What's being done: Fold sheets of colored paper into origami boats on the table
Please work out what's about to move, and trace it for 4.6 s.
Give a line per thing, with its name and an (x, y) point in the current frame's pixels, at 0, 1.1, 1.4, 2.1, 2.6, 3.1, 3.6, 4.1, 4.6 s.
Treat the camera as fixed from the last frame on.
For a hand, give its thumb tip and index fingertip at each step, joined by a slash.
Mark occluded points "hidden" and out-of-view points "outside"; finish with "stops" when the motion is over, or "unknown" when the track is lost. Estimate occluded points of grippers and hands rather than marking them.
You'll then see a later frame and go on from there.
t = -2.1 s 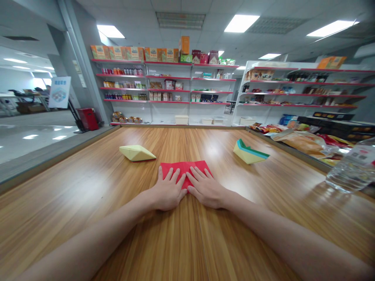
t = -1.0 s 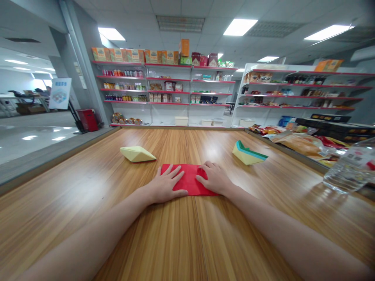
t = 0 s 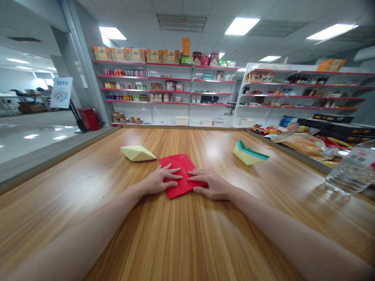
red paper sheet: (181, 175) (182, 168) (182, 169) (182, 173) (182, 175) (181, 173) (185, 175) (186, 176) (189, 172)
left hand: (177, 185)/(183, 178) (173, 168)/(177, 170) (175, 167)/(177, 168) (174, 172)/(176, 173) (174, 177)/(173, 182) (173, 177)/(170, 151) (186, 190)/(188, 173) (187, 189)/(184, 170) (186, 187)/(188, 178)
right hand: (195, 190)/(188, 181) (198, 172)/(199, 180) (198, 171)/(198, 178) (196, 174)/(192, 169) (197, 175)/(193, 176) (192, 182)/(188, 171) (186, 191)/(181, 175) (198, 175)/(195, 166) (201, 171)/(199, 171)

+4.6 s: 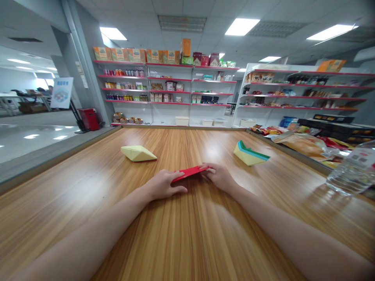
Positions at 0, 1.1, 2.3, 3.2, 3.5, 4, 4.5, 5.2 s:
red paper sheet: (189, 173) (189, 182) (194, 182) (195, 185) stops
left hand: (187, 187)/(188, 179) (189, 183)/(191, 180) (190, 190)/(195, 173) (197, 196)/(191, 173) (196, 201)/(189, 174) (194, 203)/(188, 171) (189, 198)/(188, 173) (185, 197)/(185, 171)
right hand: (202, 171)/(200, 171) (192, 176)/(190, 172) (196, 173)/(196, 162) (195, 177)/(195, 169) (195, 178)/(202, 169) (187, 190)/(181, 173) (196, 177)/(196, 166) (196, 178)/(196, 158)

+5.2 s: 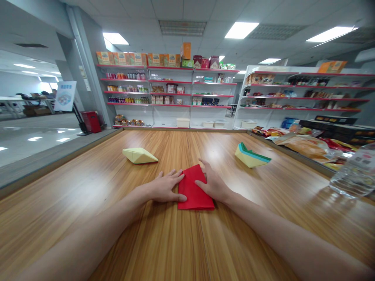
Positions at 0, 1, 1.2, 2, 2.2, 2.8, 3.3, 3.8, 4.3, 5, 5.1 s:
red paper sheet: (195, 189) (192, 191) (193, 191) (195, 191) (193, 188) (186, 167) (186, 179) (188, 184) stops
left hand: (186, 200)/(186, 173) (186, 194)/(186, 172) (185, 195)/(186, 174) (187, 194)/(187, 170) (185, 182)/(181, 159) (175, 165)/(175, 161) (176, 179)/(181, 178) (175, 185)/(183, 180) (171, 186)/(183, 169) (171, 186)/(184, 175) (171, 186)/(184, 175)
right hand: (197, 180)/(197, 160) (185, 192)/(181, 172) (183, 196)/(180, 177) (194, 182)/(201, 170) (193, 180)/(201, 166) (200, 174)/(190, 164) (198, 186)/(184, 180) (188, 211)/(174, 190) (192, 213)/(179, 186) (193, 200)/(181, 184) (193, 196)/(182, 184)

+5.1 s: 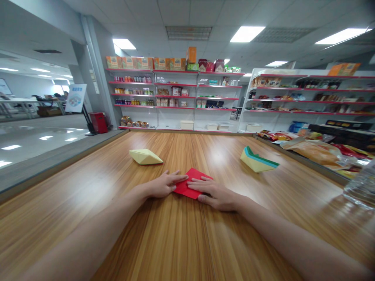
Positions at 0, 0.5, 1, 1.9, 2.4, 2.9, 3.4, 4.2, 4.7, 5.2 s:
red paper sheet: (193, 184) (194, 187) (196, 189) (199, 188) (198, 189) (197, 187) (200, 185) (200, 190) (201, 189) (203, 185)
left hand: (176, 188)/(189, 178) (189, 192)/(196, 178) (189, 196)/(197, 177) (189, 194)/(199, 185) (192, 204)/(201, 186) (191, 197)/(199, 184) (187, 183)/(190, 166) (187, 187)/(194, 178) (180, 192)/(196, 183) (190, 191)/(195, 191)
right hand: (198, 200)/(187, 187) (199, 184)/(201, 194) (196, 187)/(199, 175) (205, 188)/(200, 181) (201, 199)/(194, 189) (199, 192)/(197, 187) (197, 188)/(191, 170) (195, 207)/(189, 181) (197, 200)/(190, 183) (197, 194)/(191, 189)

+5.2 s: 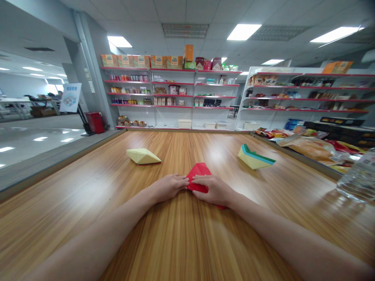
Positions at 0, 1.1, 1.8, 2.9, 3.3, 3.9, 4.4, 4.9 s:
red paper sheet: (201, 183) (199, 193) (189, 199) (186, 193) (186, 192) (188, 190) stops
left hand: (188, 189)/(193, 189) (180, 169)/(192, 165) (187, 185)/(194, 178) (183, 173)/(185, 172) (185, 188)/(193, 184) (186, 196)/(195, 183) (187, 199)/(195, 183) (184, 184)/(186, 192)
right hand: (195, 192)/(189, 187) (200, 183)/(201, 196) (196, 183)/(196, 184) (198, 179)/(194, 177) (192, 192)/(186, 177) (195, 190)/(191, 174) (193, 199)/(189, 186) (197, 182)/(200, 182)

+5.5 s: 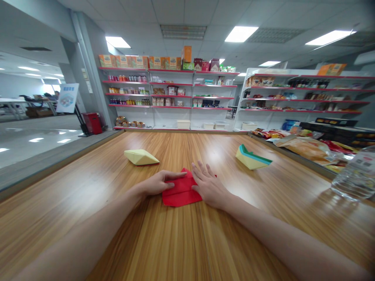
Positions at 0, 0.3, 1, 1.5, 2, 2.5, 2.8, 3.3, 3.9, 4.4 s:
red paper sheet: (185, 189) (186, 189) (189, 183) (188, 184) (187, 178) (189, 178) (188, 174) (194, 183) (193, 181) (190, 179)
left hand: (174, 188)/(187, 174) (170, 191)/(192, 186) (170, 186)/(188, 178) (174, 185)/(186, 180) (179, 187)/(185, 179) (175, 184)/(186, 178) (177, 176)/(182, 173) (177, 170)/(172, 152) (184, 182)/(187, 177) (186, 185)/(186, 175)
right hand: (193, 186)/(190, 172) (190, 194)/(188, 176) (202, 180)/(201, 170) (195, 199)/(190, 177) (194, 185)/(190, 182) (194, 189)/(193, 178) (193, 194)/(188, 176) (195, 179)/(194, 182) (198, 183)/(200, 170) (197, 184)/(198, 171)

